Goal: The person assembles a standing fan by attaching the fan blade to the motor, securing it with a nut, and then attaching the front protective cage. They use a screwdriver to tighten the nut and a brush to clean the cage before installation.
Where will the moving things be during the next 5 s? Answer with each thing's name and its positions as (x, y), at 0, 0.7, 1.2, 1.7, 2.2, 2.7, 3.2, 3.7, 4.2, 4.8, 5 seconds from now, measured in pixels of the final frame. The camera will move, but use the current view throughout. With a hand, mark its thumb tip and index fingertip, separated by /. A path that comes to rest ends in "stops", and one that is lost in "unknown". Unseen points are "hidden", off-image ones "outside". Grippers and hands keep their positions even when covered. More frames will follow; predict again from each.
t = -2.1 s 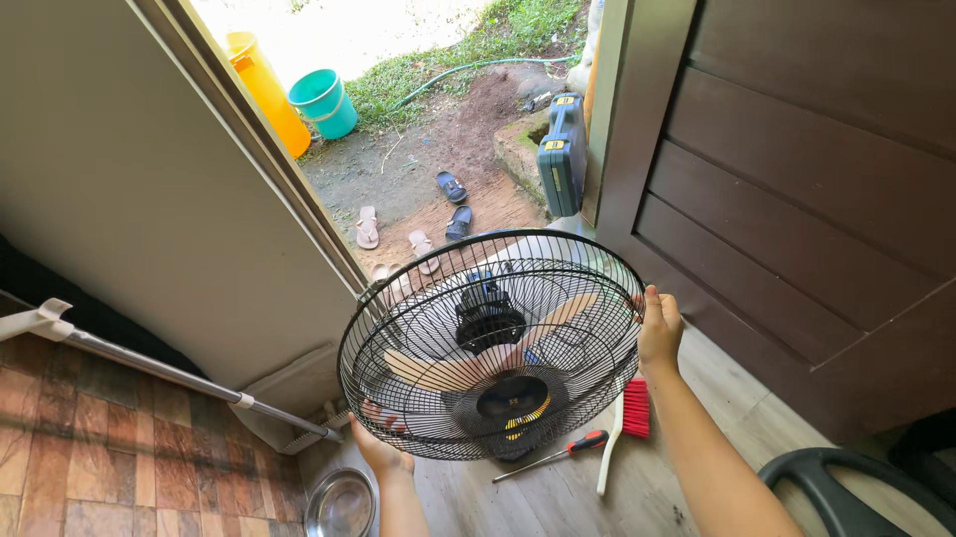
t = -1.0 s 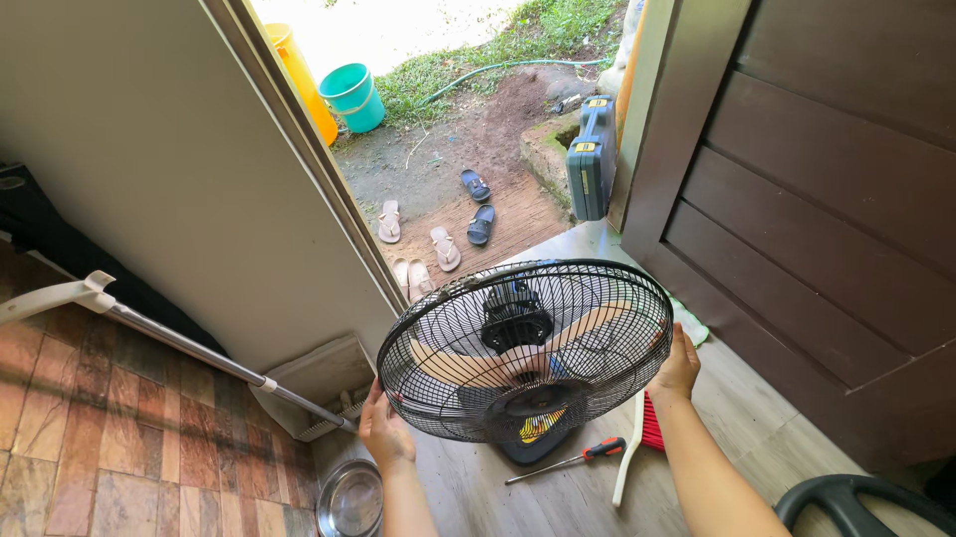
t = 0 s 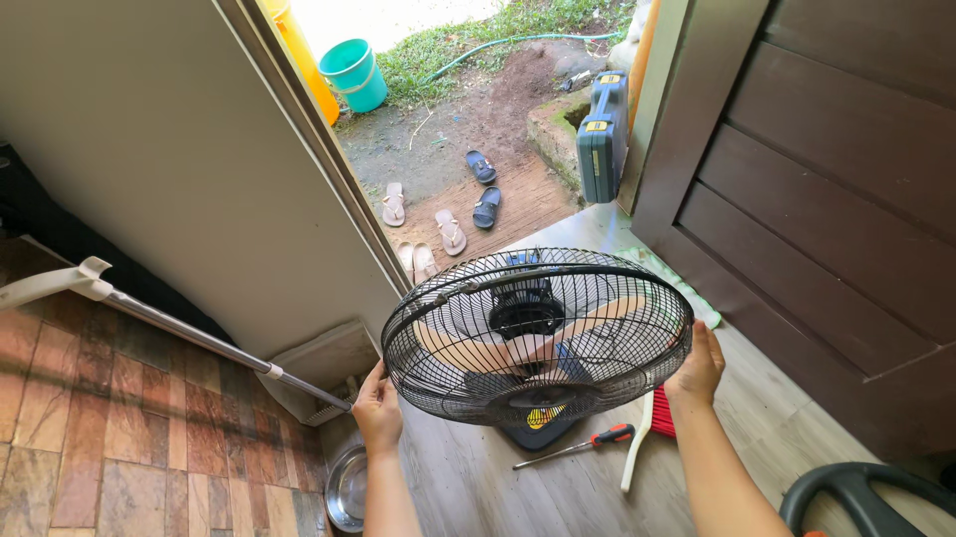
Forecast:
black wire front fan cage with rim ring: (538, 349) (540, 344) (543, 346) (540, 351) (518, 350) (512, 337) (531, 338) (534, 323) (555, 317) stops
left hand: (390, 381)/(383, 361) (390, 378)/(391, 369) (393, 389)/(396, 378) (392, 386)/(392, 375) (377, 381)/(387, 371) (380, 379)/(385, 364) (399, 396)/(403, 390) (406, 392)/(413, 387) (429, 400)/(430, 392) (441, 410)/(439, 397) (439, 412)/(434, 397)
right hand: (701, 325)/(692, 322) (702, 300)/(693, 299) (706, 298)/(694, 294) (702, 303)/(691, 299) (689, 315)/(681, 305) (686, 335)/(676, 327) (688, 311)/(679, 309) (686, 310)/(677, 310) (697, 310)/(692, 311) stops

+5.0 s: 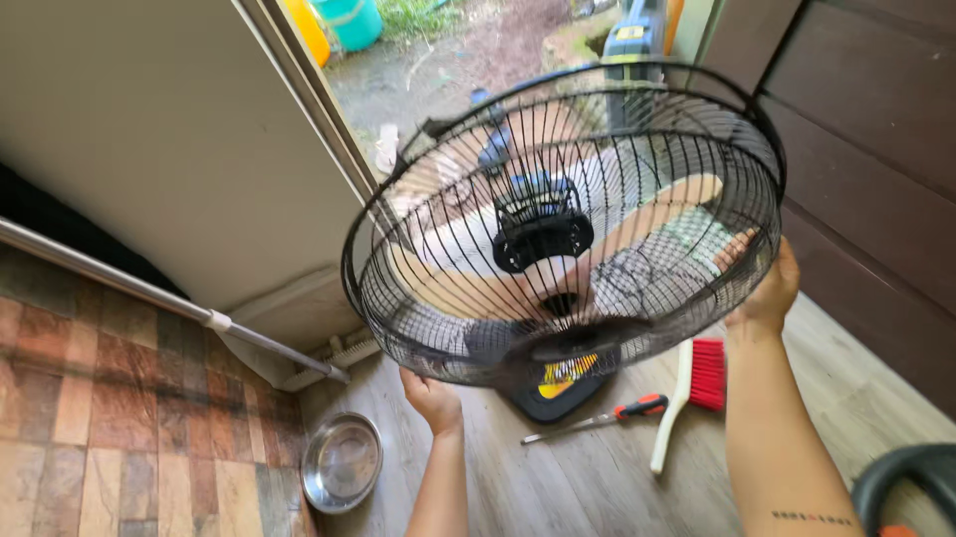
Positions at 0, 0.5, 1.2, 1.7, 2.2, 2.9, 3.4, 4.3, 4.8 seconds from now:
black wire front fan cage with rim ring: (569, 251) (570, 251) (598, 244) (571, 241) (596, 205) (603, 191) (574, 195) (536, 207) (543, 231)
left hand: (422, 369)/(416, 351) (400, 359)/(397, 349) (376, 357)/(392, 340) (350, 345)/(370, 358) (360, 369)/(366, 338) (366, 377)/(379, 375) (330, 371)/(347, 343) (298, 384)/(321, 360) (331, 351)/(342, 333)
right hand: (756, 238)/(749, 238) (764, 240)/(755, 240) (791, 251)/(769, 252) (794, 237)/(766, 263) (821, 222)/(789, 255) (820, 228)/(784, 261) (804, 227)/(776, 265) (789, 218)/(764, 257) (788, 228)/(750, 244)

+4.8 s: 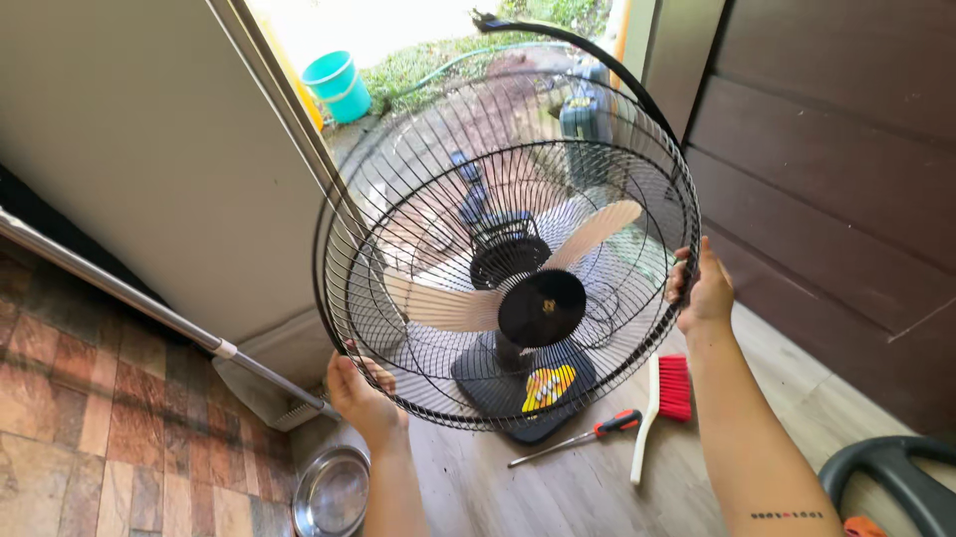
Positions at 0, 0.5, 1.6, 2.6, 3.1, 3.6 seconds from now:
black wire front fan cage with rim ring: (515, 251) (537, 285) (523, 289) (526, 280) (528, 335) (501, 431)
left hand: (342, 358)/(351, 344) (355, 359)/(359, 344) (351, 345)/(349, 332) (354, 323)/(347, 309) (345, 393)/(346, 380) (357, 429)/(357, 418)
right hand: (712, 240)/(686, 256) (723, 240)/(703, 250) (708, 261)/(694, 254) (717, 254)/(697, 261) (733, 281)/(711, 292) (672, 364)/(654, 373)

